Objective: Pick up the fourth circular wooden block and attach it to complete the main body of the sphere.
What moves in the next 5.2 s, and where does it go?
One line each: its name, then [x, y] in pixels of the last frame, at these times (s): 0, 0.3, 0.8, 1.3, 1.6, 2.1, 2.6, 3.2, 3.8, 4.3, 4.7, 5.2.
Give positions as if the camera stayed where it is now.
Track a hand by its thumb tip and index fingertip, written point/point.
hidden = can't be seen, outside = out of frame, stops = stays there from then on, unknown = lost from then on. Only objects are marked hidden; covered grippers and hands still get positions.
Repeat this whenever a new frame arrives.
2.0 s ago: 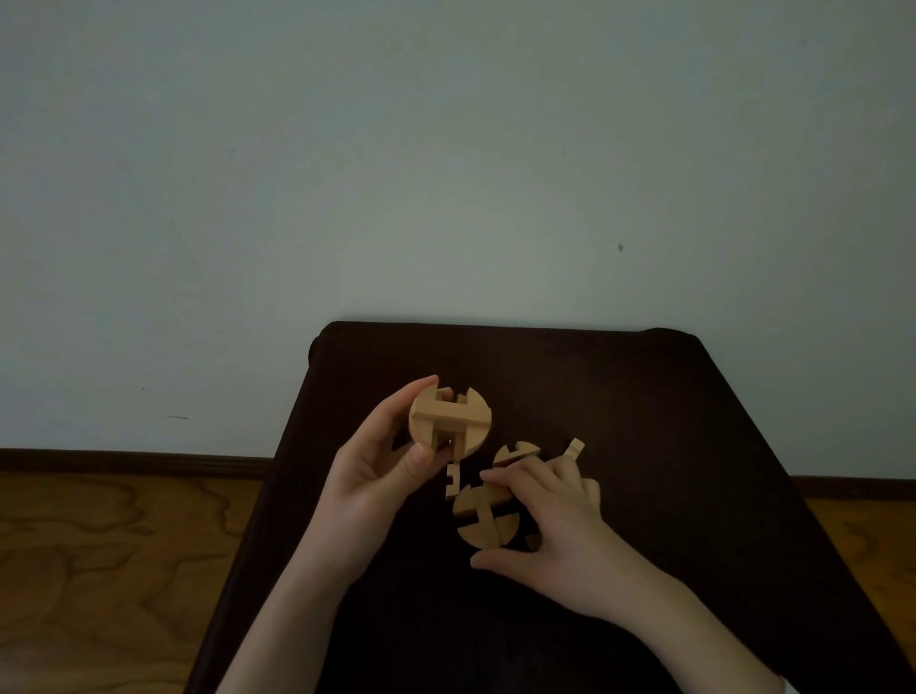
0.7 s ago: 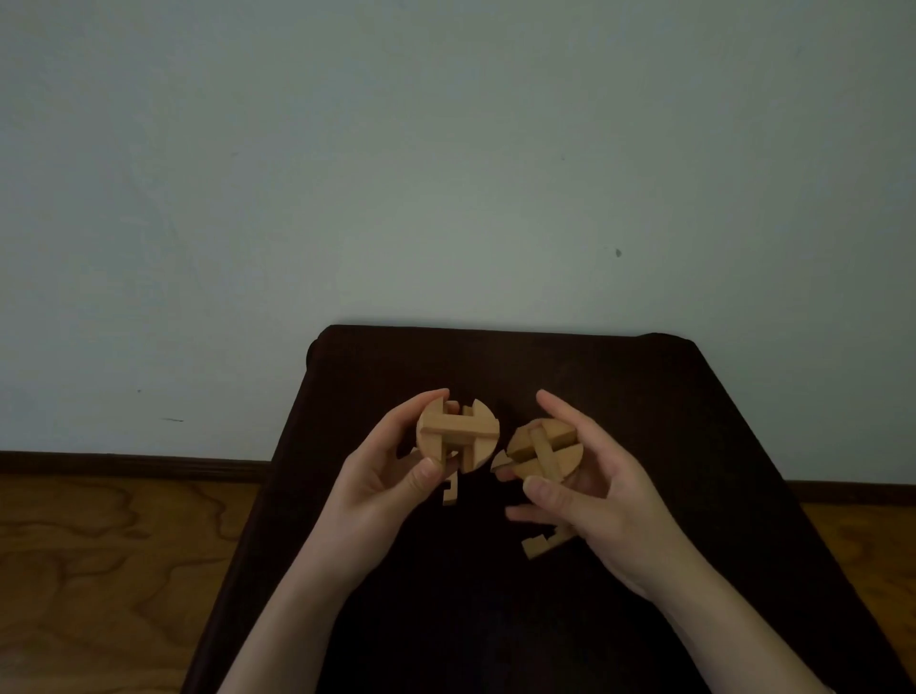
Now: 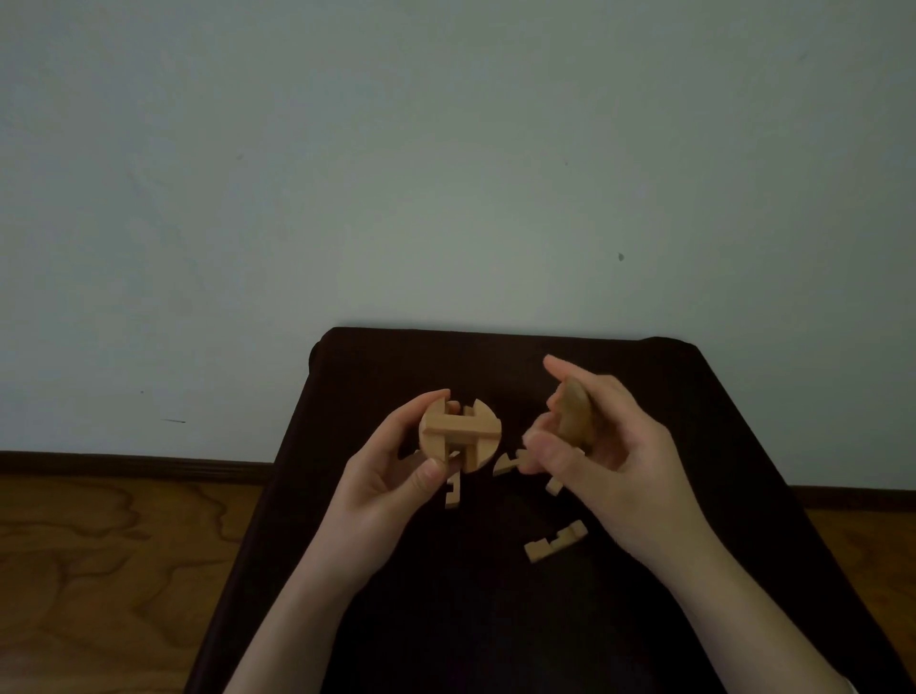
partly assembled wooden puzzle sphere: [459, 432] [436, 425] [427, 426] [441, 428] [451, 435] [456, 434] [459, 436] [463, 438] [468, 436] [476, 440] [482, 434] [487, 424]
round domed wooden block: [572, 416] [491, 399] [462, 414] [460, 416] [450, 418] [457, 422] [461, 426] [463, 428] [468, 427] [478, 431] [484, 423] [490, 416]
left hand: [451, 460]/[448, 394] [448, 452]/[443, 389] [439, 454]/[441, 390] [441, 452]/[444, 391] [444, 447]/[442, 387] [450, 445]/[450, 385] [452, 451]/[452, 395] [450, 460]/[453, 398] [436, 428]/[447, 374] [468, 424]/[474, 405] [474, 421]/[475, 383] [480, 402]/[484, 376]
right hand: [521, 443]/[541, 357] [447, 445]/[480, 356] [414, 437]/[458, 381] [407, 436]/[458, 392] [447, 421]/[461, 357] [480, 416]/[462, 404] [478, 412]/[464, 407] [478, 418]/[466, 408] [485, 414]/[474, 402] [488, 418]/[480, 409] [494, 409]/[480, 403] [500, 399]/[483, 395]

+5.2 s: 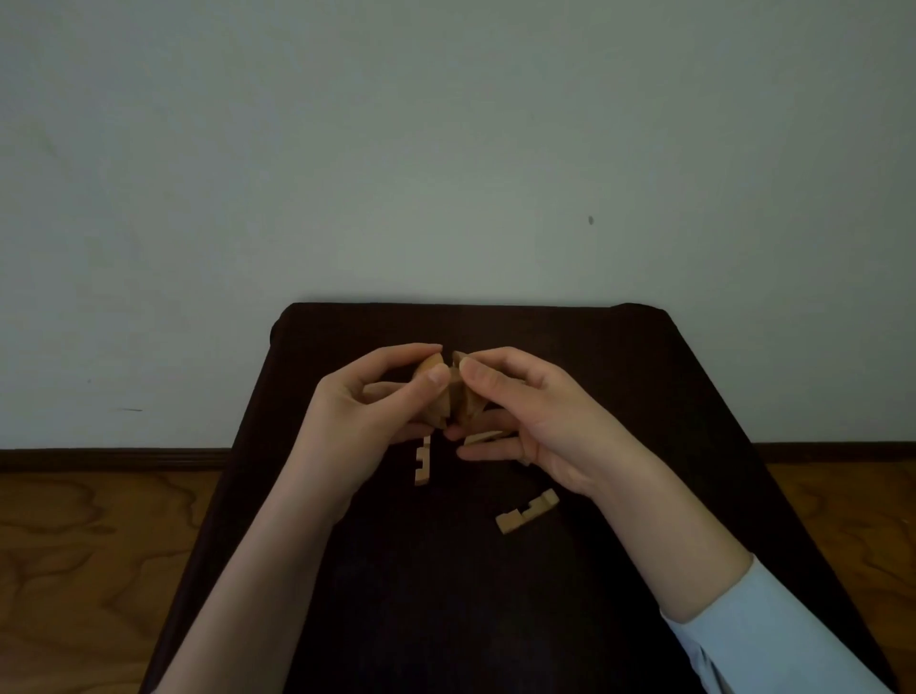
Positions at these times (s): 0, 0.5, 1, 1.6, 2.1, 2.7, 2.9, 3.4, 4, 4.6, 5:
partly assembled wooden puzzle sphere: [449, 396] [448, 399] [437, 390] [436, 385] [436, 384] [439, 389] [437, 390] [439, 379] [436, 374] [442, 387] [442, 387]
round domed wooden block: [452, 388] [453, 390] [446, 381] [444, 377] [444, 375] [444, 369] [445, 366] [450, 359] stops
notched wooden bar: [527, 511] [527, 511] [527, 511] [531, 483] [522, 455] [459, 399] [456, 388] [444, 380] [446, 393] [450, 405] [447, 404]
left hand: [441, 374]/[446, 346] [439, 377]/[441, 347] [426, 366]/[429, 342] [425, 362]/[425, 336] [423, 362]/[424, 337] [428, 362]/[430, 343] [429, 363]/[434, 344] [426, 361]/[434, 345] [412, 355]/[437, 349] [417, 363]/[445, 353] [419, 362]/[448, 359]
right hand: [461, 369]/[446, 366] [460, 369]/[437, 384] [552, 512]/[540, 450] [539, 496]/[542, 480] [538, 461]/[530, 414] [451, 407]/[450, 382] [451, 400]/[447, 368] [452, 389]/[452, 375] [452, 425]/[445, 350] [456, 449]/[423, 354] [454, 443]/[423, 358]

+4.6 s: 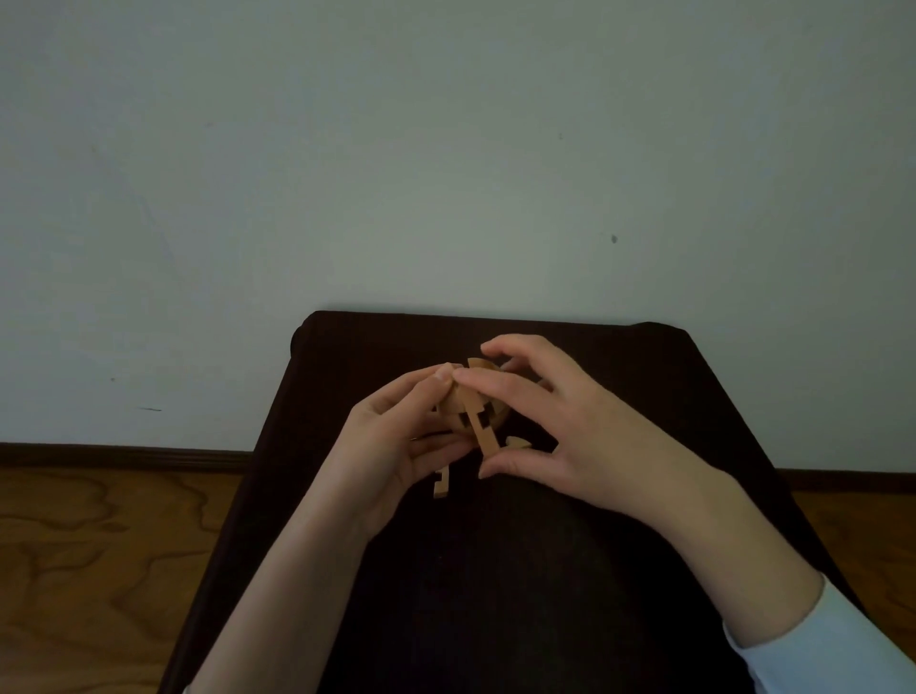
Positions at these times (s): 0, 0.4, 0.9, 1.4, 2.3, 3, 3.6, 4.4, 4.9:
partly assembled wooden puzzle sphere: [469, 401] [469, 401] [472, 402] [473, 402] [483, 387] [492, 382] stops
round domed wooden block: [479, 368] [479, 370] hidden hidden [490, 373] [500, 372] [500, 378] stops
notched wooden bar: [478, 419] [476, 418] [477, 412] [477, 407] [483, 385] [492, 384] [493, 389] stops
left hand: [447, 376]/[472, 367] [448, 375]/[476, 373] [450, 375]/[477, 379] [454, 378]/[477, 370] [469, 394]/[470, 351] [477, 395]/[482, 347] [479, 401]/[484, 350] stops
right hand: [481, 463]/[453, 368] [480, 458]/[453, 371] [483, 451]/[457, 360] [483, 443]/[460, 358] [484, 402]/[487, 384] [494, 403]/[501, 375] [494, 406]/[490, 380] [492, 414]/[500, 376] [493, 414]/[499, 380]

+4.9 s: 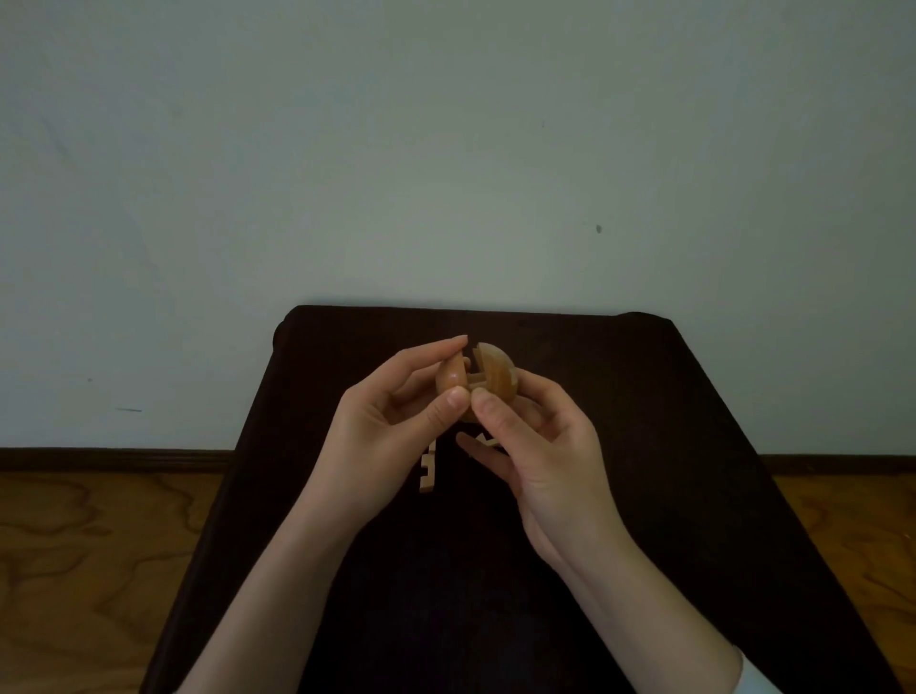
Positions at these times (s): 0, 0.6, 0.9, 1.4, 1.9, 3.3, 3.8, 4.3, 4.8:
partly assembled wooden puzzle sphere: [475, 381] [492, 402] [494, 393] [493, 389] [488, 377] [483, 400] [481, 401] [467, 404] [444, 383]
round domed wooden block: [482, 372] [496, 393] [497, 381] [494, 377] [488, 368] [483, 390] [481, 391] [467, 394] [444, 374]
notched wooden bar: [477, 386] hidden hidden hidden hidden [478, 411] [475, 411] [460, 415] [440, 396]
left hand: [463, 398]/[469, 341] [480, 418]/[487, 363] [479, 406]/[485, 362] [470, 401]/[473, 345] [470, 396]/[481, 344] [476, 419]/[488, 352] [473, 418]/[487, 350] [467, 416]/[480, 349] [447, 402]/[454, 331]
right hand: [476, 407]/[483, 372] [487, 423]/[491, 384] [487, 413]/[494, 377] [477, 412]/[498, 377] [478, 403]/[489, 357] [513, 384]/[471, 392] [509, 401]/[455, 398] [486, 398]/[428, 384] [487, 378]/[426, 376]

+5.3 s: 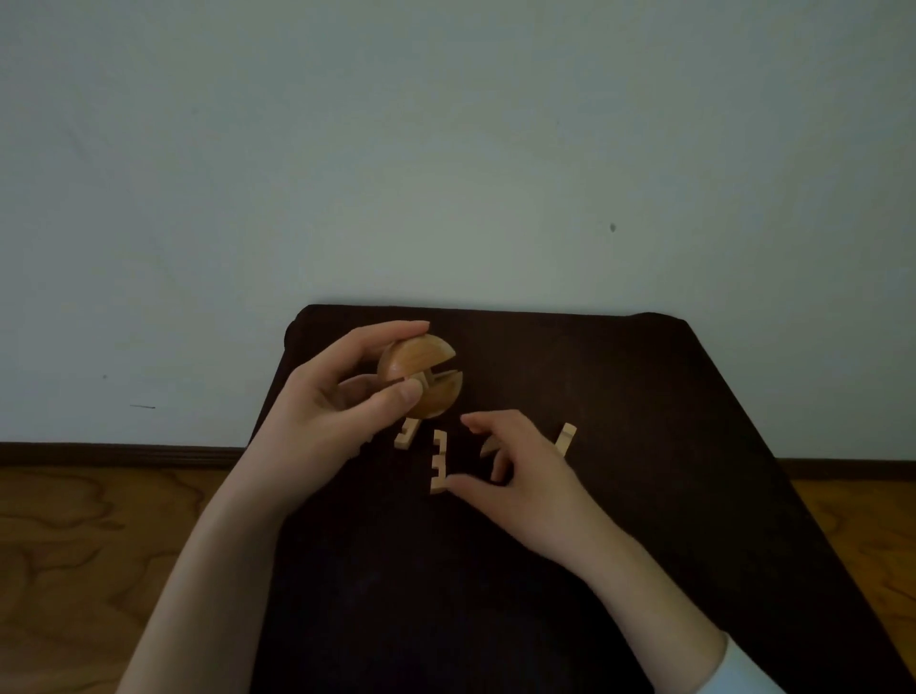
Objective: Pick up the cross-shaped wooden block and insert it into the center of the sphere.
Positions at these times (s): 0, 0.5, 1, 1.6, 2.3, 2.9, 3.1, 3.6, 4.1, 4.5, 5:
partly assembled wooden puzzle sphere: [421, 376] [419, 375] [416, 376] [370, 388] [391, 384] [404, 379] [406, 378] [408, 379] [418, 381] [427, 378] [440, 377]
round domed wooden block: [421, 366] [419, 365] [413, 363] [356, 375] [376, 372] [394, 366] [395, 364] [396, 365] [406, 367] [416, 363] [431, 362]
notched wooden bar: [421, 384] [413, 379] [388, 382] [318, 392] [346, 381] [365, 377] [367, 376] [368, 376] [382, 386] [393, 384] [407, 391]
wooden bar with two notches: [439, 461] [433, 463] [482, 422] [489, 405] [516, 350] [545, 338] [548, 352] [492, 343] [444, 368] [460, 351] hidden
left hand: [416, 388]/[428, 325] [410, 383]/[424, 322] [400, 386]/[418, 316] [358, 376]/[402, 309] [373, 367]/[418, 308] [377, 365]/[425, 310] [381, 367]/[428, 308] [380, 368]/[424, 308] [388, 369]/[421, 307] [395, 373]/[421, 310] [418, 376]/[436, 313]
right hand: [445, 476]/[453, 407] [414, 489]/[431, 395] [462, 462]/[475, 404] [479, 452]/[482, 395] [508, 456]/[521, 325] [531, 444]/[548, 323] [536, 405]/[540, 322] [506, 387]/[496, 362] [485, 398]/[474, 363] [480, 410]/[474, 350] [464, 415]/[506, 332]

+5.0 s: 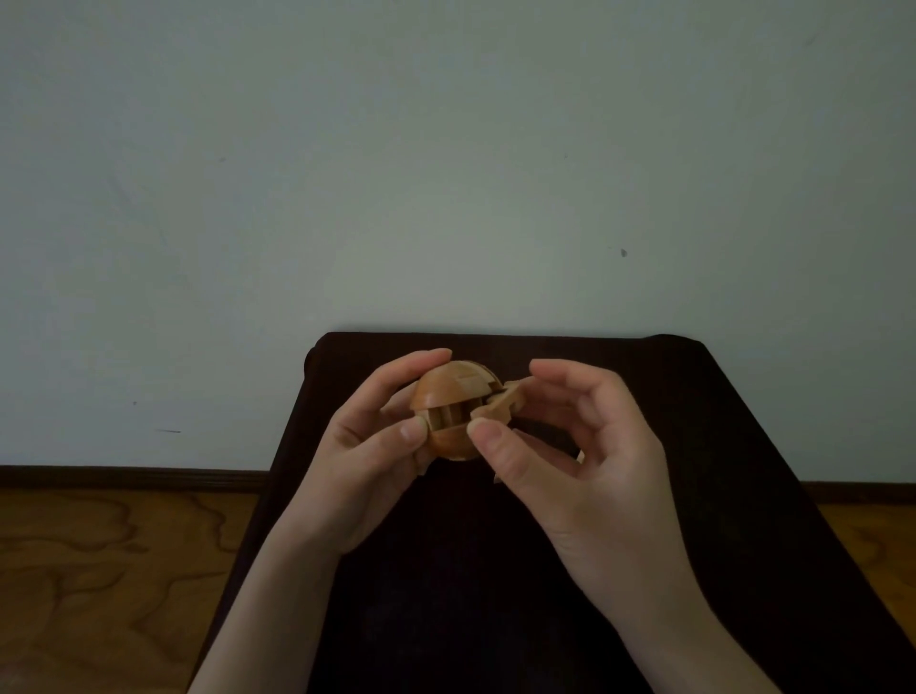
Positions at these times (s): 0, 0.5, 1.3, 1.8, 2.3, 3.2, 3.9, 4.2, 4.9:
partly assembled wooden puzzle sphere: [457, 409] [456, 405] [455, 399] [457, 398] [466, 401] [470, 398] [474, 391] [476, 395] [490, 401]
round domed wooden block: [448, 395] [447, 392] [449, 386] [450, 386] [460, 389] [465, 387] [474, 380] [476, 384] [484, 388]
notched wooden bar: [425, 424] [428, 419] [432, 414] [435, 414] [447, 421] [448, 415] [467, 400] [472, 402] [456, 402]
wooden bar with two notches: [497, 405] [493, 397] [503, 386] [492, 390] [508, 393] [486, 407] [492, 396] stops
left hand: [435, 410]/[452, 346] [437, 411]/[451, 348] [437, 405]/[448, 337] [439, 405]/[446, 337] [454, 417]/[456, 342] [460, 420]/[454, 340] [470, 411]/[459, 343] [467, 419]/[462, 347] [469, 403]/[458, 340]
right hand: [480, 450]/[520, 366] [477, 434]/[511, 359] [490, 416]/[510, 360] [475, 420]/[497, 361] [500, 429]/[507, 367] [461, 426]/[501, 349] [504, 397]/[479, 379] [498, 396]/[478, 380] [532, 393]/[515, 400]

